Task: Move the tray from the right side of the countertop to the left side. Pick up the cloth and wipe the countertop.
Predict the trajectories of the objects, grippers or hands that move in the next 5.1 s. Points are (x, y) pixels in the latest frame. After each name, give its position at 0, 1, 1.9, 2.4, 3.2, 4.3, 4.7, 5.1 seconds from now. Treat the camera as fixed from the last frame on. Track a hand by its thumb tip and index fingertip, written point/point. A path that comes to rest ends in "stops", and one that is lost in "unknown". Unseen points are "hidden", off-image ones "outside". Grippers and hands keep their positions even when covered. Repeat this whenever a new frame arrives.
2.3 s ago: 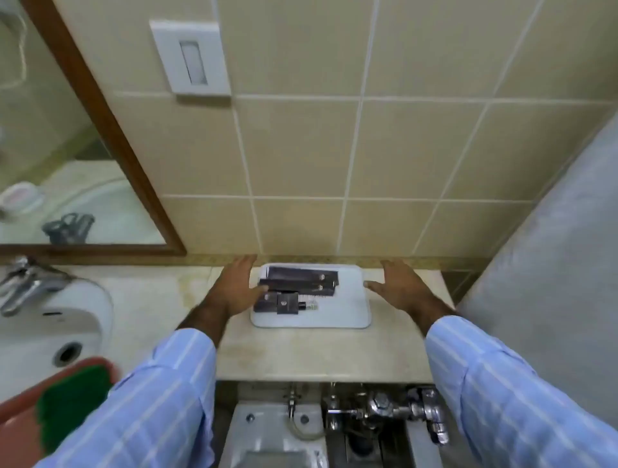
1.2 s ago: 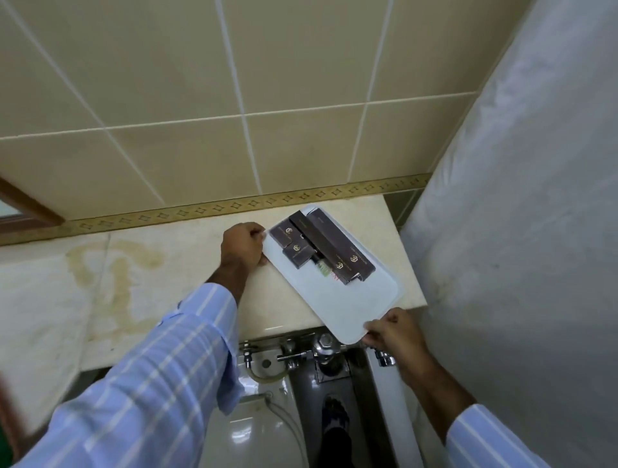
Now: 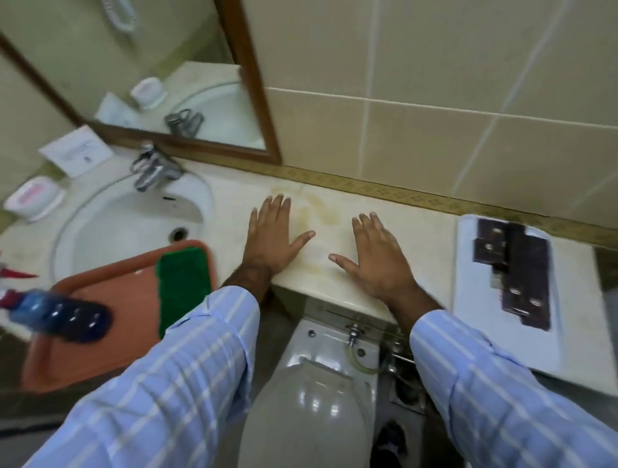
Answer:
green cloth: (183, 287) (178, 282) (253, 216) (266, 217) (340, 258) (321, 253) (333, 244) (347, 265)
left hand: (311, 230)/(285, 199) (174, 258)/(175, 251) (274, 208)/(254, 196) (284, 211)/(273, 195) (352, 277)/(356, 254) (337, 258)/(336, 236) (357, 243)/(338, 224) (334, 231)/(314, 216)
right hand: (331, 251)/(357, 216) (203, 296)/(201, 294) (391, 235)/(406, 217) (395, 232)/(406, 215) (401, 231)/(406, 214) (403, 231)/(407, 215) (403, 232)/(407, 215) (366, 252)/(380, 259)

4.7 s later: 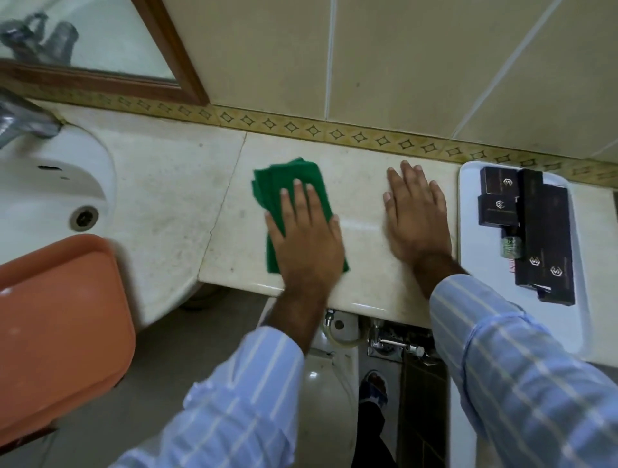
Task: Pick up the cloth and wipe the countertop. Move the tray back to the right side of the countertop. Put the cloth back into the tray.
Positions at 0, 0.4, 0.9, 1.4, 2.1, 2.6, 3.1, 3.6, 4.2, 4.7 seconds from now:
white tray with toiletries: (522, 256) (522, 256) (522, 256) (522, 256) (522, 256) (539, 266) (522, 271) (416, 229) (412, 205) (412, 205)
green cloth: (298, 215) (319, 241) (276, 222) (157, 162) (184, 182) (184, 182) (184, 182) (184, 182) (184, 182) (205, 190)
left hand: (331, 215)/(302, 189) (298, 200)/(268, 180) (246, 184)/(236, 178) (110, 137)/(96, 138) (298, 171)/(277, 138) (487, 184)/(470, 162) (433, 188)/(430, 174) (316, 240)/(309, 238) (296, 179)/(286, 189) (184, 155)/(204, 139)
right hand: (391, 194)/(394, 169) (347, 231)/(365, 235) (318, 236)/(314, 221) (207, 162)/(192, 151) (373, 200)/(389, 171) (573, 333)/(612, 322) (595, 339)/(602, 347) (520, 220)/(524, 211) (501, 159)/(503, 150) (239, 183)/(258, 173)

